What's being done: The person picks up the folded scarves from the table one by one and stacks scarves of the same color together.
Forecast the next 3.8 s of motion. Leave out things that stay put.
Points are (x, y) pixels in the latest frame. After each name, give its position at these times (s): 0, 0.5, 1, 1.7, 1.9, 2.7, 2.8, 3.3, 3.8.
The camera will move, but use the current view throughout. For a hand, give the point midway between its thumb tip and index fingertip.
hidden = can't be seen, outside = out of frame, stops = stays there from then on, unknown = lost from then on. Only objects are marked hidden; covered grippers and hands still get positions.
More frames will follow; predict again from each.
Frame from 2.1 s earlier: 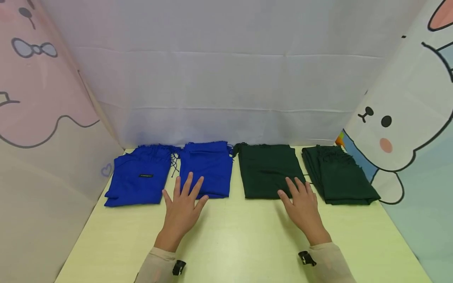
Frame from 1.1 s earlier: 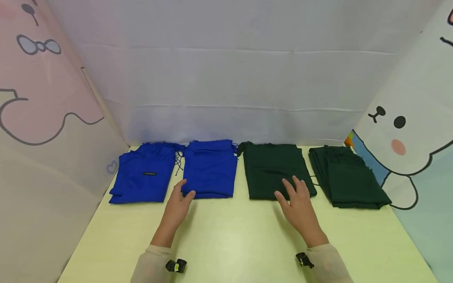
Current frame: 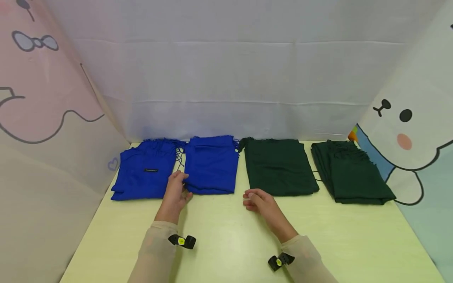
plain blue fringed scarf: (211, 165) (211, 165) (211, 164) (209, 168) (207, 172) (206, 176) (206, 176) (207, 179) (209, 184)
left hand: (182, 173) (186, 173) (190, 171) (187, 177) (185, 180) (181, 184) (181, 184) (185, 190) (184, 195)
right hand: (246, 193) (247, 195) (248, 192) (242, 190) (241, 192) (231, 193) (228, 191) (224, 194) (226, 202)

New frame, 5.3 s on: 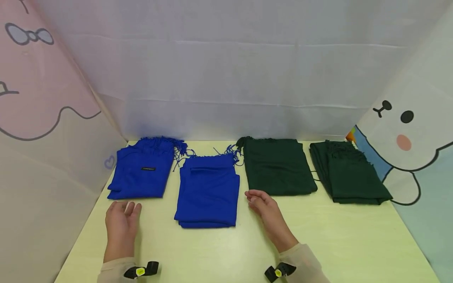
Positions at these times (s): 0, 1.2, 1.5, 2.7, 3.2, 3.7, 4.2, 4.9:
blue fringed scarf with black label: (143, 169) (144, 168) (144, 168) (144, 169) (144, 172) (145, 176) (146, 180) (143, 182)
left hand: (117, 202) (117, 185) (118, 181) (118, 186) (118, 190) (117, 196) (126, 197) (119, 199)
right hand: (249, 195) (196, 196) (193, 196) (176, 182) (167, 190) (160, 192) (159, 190) (160, 188)

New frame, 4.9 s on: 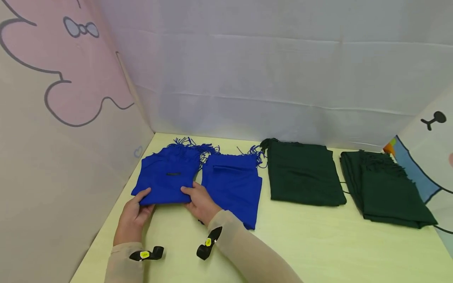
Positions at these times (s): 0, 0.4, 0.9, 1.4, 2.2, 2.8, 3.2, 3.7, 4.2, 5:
blue fringed scarf with black label: (168, 175) (167, 175) (164, 174) (163, 171) (180, 159) (201, 150) (215, 142) (232, 133) (232, 133) (230, 157)
left hand: (145, 188) (147, 184) (140, 175) (137, 166) (156, 151) (178, 143) (195, 135) (212, 124) (212, 125) (210, 150)
right hand: (183, 182) (182, 176) (183, 170) (185, 165) (205, 151) (224, 143) (237, 137) (254, 128) (253, 128) (250, 153)

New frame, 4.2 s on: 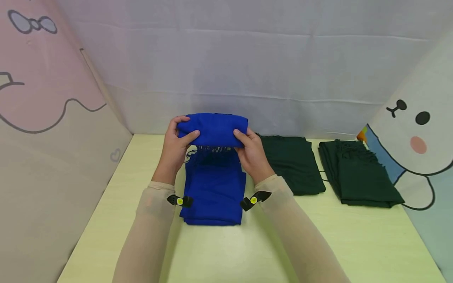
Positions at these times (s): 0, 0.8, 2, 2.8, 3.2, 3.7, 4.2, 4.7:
blue fringed scarf with black label: (213, 132) (213, 156) (215, 184) stops
left hand: (193, 125) (192, 150) (192, 199) (190, 195) (192, 185) (212, 179) (242, 171) (252, 180)
right hand: (234, 126) (233, 151) (231, 199) (240, 201) (265, 188) (311, 180) (344, 183) (348, 185)

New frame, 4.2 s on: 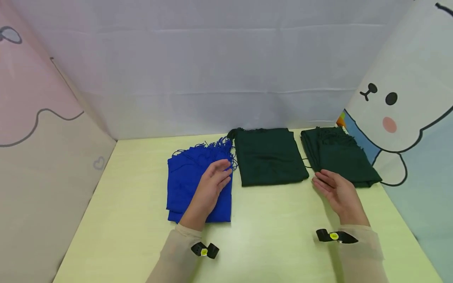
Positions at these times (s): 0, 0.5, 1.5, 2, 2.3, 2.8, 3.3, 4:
dark green fringed scarf: (269, 157) (269, 157) (269, 156) (269, 156) (268, 155) (268, 154) (268, 156) (273, 166)
left hand: (225, 166) (237, 174) (250, 171) (249, 170) (249, 167) (247, 169) (248, 168) (246, 175)
right hand: (324, 169) (328, 170) (320, 175) (313, 179) (310, 179) (301, 164) (296, 166) (303, 178)

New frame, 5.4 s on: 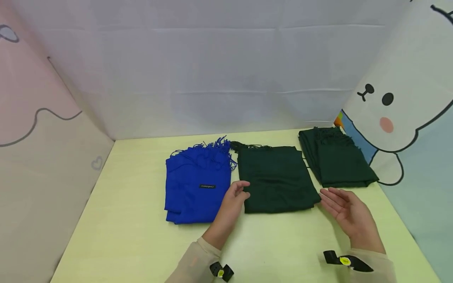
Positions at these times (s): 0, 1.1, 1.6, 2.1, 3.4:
left hand: (248, 188) (247, 194) (248, 196) (249, 196) (279, 178)

